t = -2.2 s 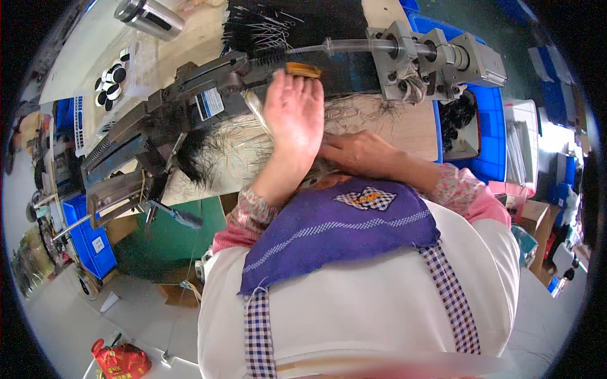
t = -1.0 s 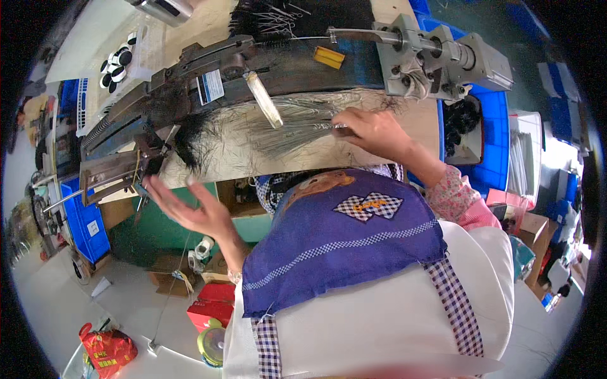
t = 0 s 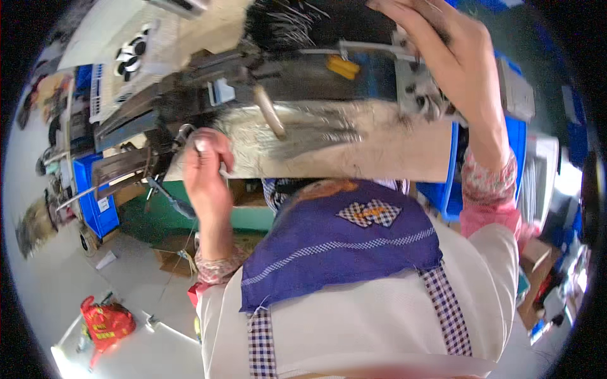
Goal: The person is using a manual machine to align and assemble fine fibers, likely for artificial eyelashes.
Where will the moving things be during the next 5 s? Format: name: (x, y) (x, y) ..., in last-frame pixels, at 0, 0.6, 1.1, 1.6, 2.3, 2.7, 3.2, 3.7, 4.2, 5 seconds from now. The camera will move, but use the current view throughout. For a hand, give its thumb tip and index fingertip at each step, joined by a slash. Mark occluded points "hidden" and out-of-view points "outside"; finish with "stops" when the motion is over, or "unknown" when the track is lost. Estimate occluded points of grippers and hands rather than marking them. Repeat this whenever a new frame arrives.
small yellow channel holder: (343, 67) (343, 67) (343, 67) (343, 67) (344, 67) (345, 67) (322, 52) (291, 34) (293, 55) (278, 60)
flat metal scraper blade: hidden (303, 73) (356, 21) (292, 43) (260, 63) (352, 71) (339, 58) (323, 44) (303, 28) (277, 51)
silver clamp lever: (268, 111) (192, 110) (184, 130) (184, 130) (251, 112) stops
wire brush stem with black bristles: (220, 171) (203, 186) (337, 65) (266, 44) (279, 52) (286, 57) stops
left hand: (222, 145)/(235, 130) (168, 133)/(170, 137) (332, 74)/(332, 78) (250, 59)/(255, 55) (286, 108)/(275, 98) (183, 143)/(201, 139) (327, 71)/(331, 94) (284, 58)/(299, 69) (267, 55)/(316, 50) (230, 72)/(285, 52)
right hand: (375, 27)/(370, 20) (325, 69)/(316, 63) (339, 38)/(342, 25) (290, 49)/(285, 39) (280, 63)/(266, 57) (362, 70)/(354, 51) (343, 125)/(342, 112) (317, 36)/(302, 26) (298, 44)/(295, 46) (299, 46)/(292, 43)

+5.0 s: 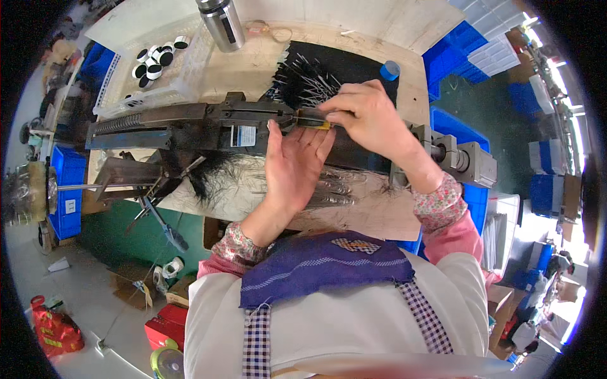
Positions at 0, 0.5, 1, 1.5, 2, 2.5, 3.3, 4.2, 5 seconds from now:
small yellow channel holder: (314, 122) (310, 113) (313, 120) (311, 119) (319, 130) (332, 147) stops
flat metal scraper blade: (314, 114) (300, 134) (312, 115) (320, 116) (326, 154) (330, 178) (374, 203) (325, 90) (307, 117)
blue-gray lever handle: (171, 234) (171, 234) (171, 234) (171, 234) (171, 234) (182, 221) (171, 238) stops
wire brush stem with black bristles: (322, 121) (322, 121) (322, 121) (322, 121) (322, 121) (322, 121) (322, 121) (318, 90) hidden
wire brush stem with black bristles: hidden hidden hidden hidden hidden hidden (346, 192) (268, 212) hidden
left hand: (270, 120)/(318, 116) (267, 117)/(316, 115) (261, 119)/(312, 115) (263, 120)/(307, 124) (297, 124)/(315, 124) (203, 211)/(179, 193) (354, 201)/(351, 180) (282, 211)/(281, 221) (287, 165)/(298, 172)
right hand: (334, 115)/(328, 110) (327, 124)/(319, 118) (330, 117)/(324, 110) (335, 129)/(337, 114) (346, 168)/(342, 151) (330, 184)/(333, 175) (383, 195)/(377, 174) (348, 101)/(349, 98) (303, 126)/(305, 117)

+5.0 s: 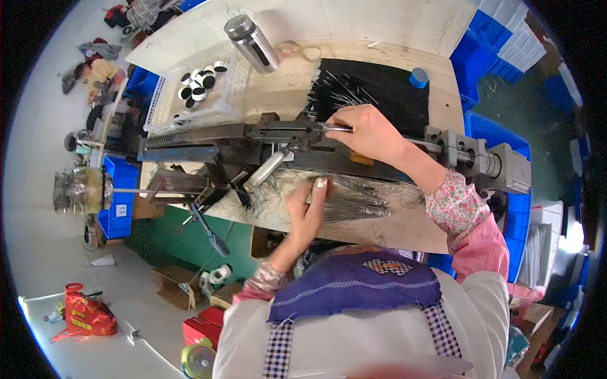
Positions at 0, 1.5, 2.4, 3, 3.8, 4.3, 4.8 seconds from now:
small yellow channel holder: (361, 158) (386, 136) (345, 127) (361, 133) (346, 138) (341, 132) (339, 133)
flat metal scraper blade: (335, 128) (405, 126) (379, 113) (365, 107) (342, 126) stops
left hand: (317, 173)/(329, 180) (351, 154)/(357, 164) (354, 128)/(364, 138) (343, 130)/(373, 129) (302, 131)/(352, 121) (299, 130)/(347, 124) (301, 139)/(342, 132)
right hand: (332, 137)/(333, 129) (387, 127)/(394, 128) (362, 117)/(354, 111) (365, 123)/(357, 122) (358, 125)/(354, 117) (358, 125)/(353, 122) (356, 127)/(351, 122)

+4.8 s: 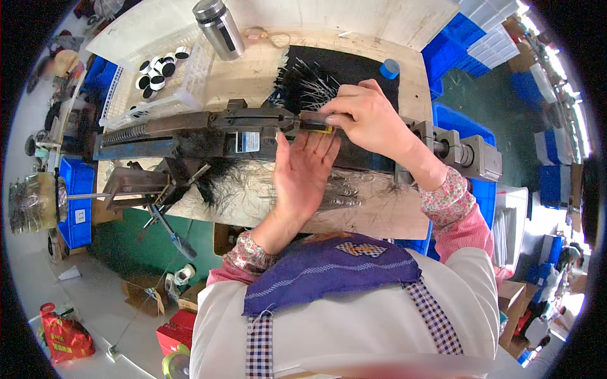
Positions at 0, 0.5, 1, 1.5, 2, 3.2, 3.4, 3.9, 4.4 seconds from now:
small yellow channel holder: (316, 125) (319, 121) (317, 124) (317, 122) (325, 133) (331, 171) stops
flat metal scraper blade: (315, 117) (323, 118) (316, 115) (323, 108) hidden (359, 165) hidden hidden hidden
wire brush stem with black bristles: hidden (328, 131) (328, 131) (328, 131) (328, 131) (328, 131) (328, 131) (327, 143) (311, 99)
wire brush stem with black bristles: hidden hidden hidden hidden hidden (330, 201) (273, 181) (297, 168) (354, 149)
left hand: (274, 131)/(317, 124) (273, 127)/(321, 122) (269, 127)/(315, 121) (261, 133)/(308, 128) (293, 126)/(314, 125) (326, 201)/(326, 179) (269, 176)/(277, 173) (284, 141)/(292, 154) (354, 156)/(350, 151)
right hand: (333, 119)/(327, 114) (343, 120)/(339, 116) (333, 116)/(328, 112) (342, 124)/(341, 112) (356, 154)/(354, 139) (355, 167)/(355, 157) (385, 117)/(380, 106) (357, 127)/(350, 123) (343, 100)/(337, 79)

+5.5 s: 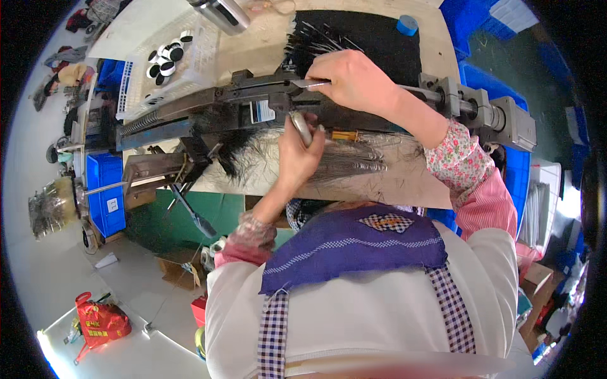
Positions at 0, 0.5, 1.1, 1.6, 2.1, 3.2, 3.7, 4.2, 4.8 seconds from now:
small yellow channel holder: (344, 135) (336, 134) (361, 143) (382, 152) hidden (343, 79) (316, 82) (330, 84) (329, 81)
flat metal scraper blade: (310, 84) (351, 142) (372, 149) (393, 155) (374, 142) (346, 49) (328, 75) stops
left hand: (322, 129)/(309, 117) (209, 154)/(225, 152) (359, 113)/(365, 130) (363, 82)/(369, 99) (337, 78)/(347, 91) (328, 81)/(349, 95) (281, 80)/(344, 73) (281, 89)/(333, 77) (274, 89)/(325, 78)
right hand: (314, 90)/(314, 81) (361, 137)/(356, 131) (362, 143)/(362, 140) (401, 154)/(400, 145) (387, 138)/(376, 123) (343, 68)/(335, 63) (350, 89)/(330, 67) (350, 76)/(342, 71) (344, 73)/(334, 67)

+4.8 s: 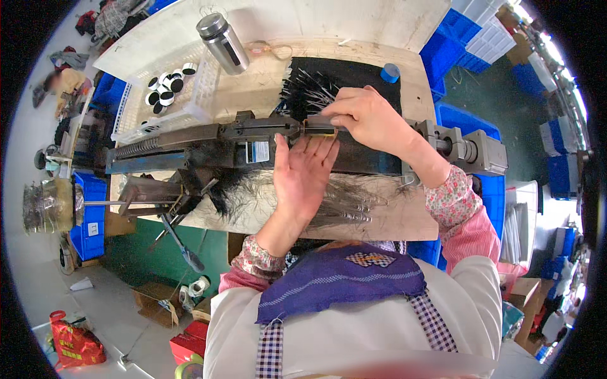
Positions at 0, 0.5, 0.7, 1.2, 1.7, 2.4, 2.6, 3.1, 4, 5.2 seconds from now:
small yellow channel holder: (320, 128) (316, 130) (298, 125) (327, 140) (340, 185) (340, 185) (340, 185) (340, 185) (340, 185) (336, 182)
flat metal scraper blade: (321, 122) (325, 111) (342, 149) (369, 221) (412, 209) (360, 218) (356, 190) (345, 134) (348, 133) hidden
blue-gray lever handle: (188, 255) (188, 255) (188, 255) (188, 255) (179, 227) (187, 255) stops
thin bent metal wire: hidden hidden hidden hidden hidden (346, 224) (286, 201) (279, 164) (335, 127) hidden
left hand: (274, 133)/(319, 125) (272, 137)/(316, 134) (267, 130)/(312, 124) (314, 146)/(331, 143) (211, 225)/(185, 217) (354, 225)/(355, 199) (284, 201)/(294, 205) (259, 160)/(276, 158) (321, 132)/(319, 133) (183, 244)/(165, 249)
right hand: (337, 121)/(327, 116) (347, 133)/(346, 116) (334, 145)/(331, 126) (370, 231)/(369, 217) (398, 201)/(396, 203) (351, 224)/(345, 218) (384, 156)/(387, 151) (361, 133)/(352, 130) (348, 140)/(348, 128) (341, 190)/(344, 180)

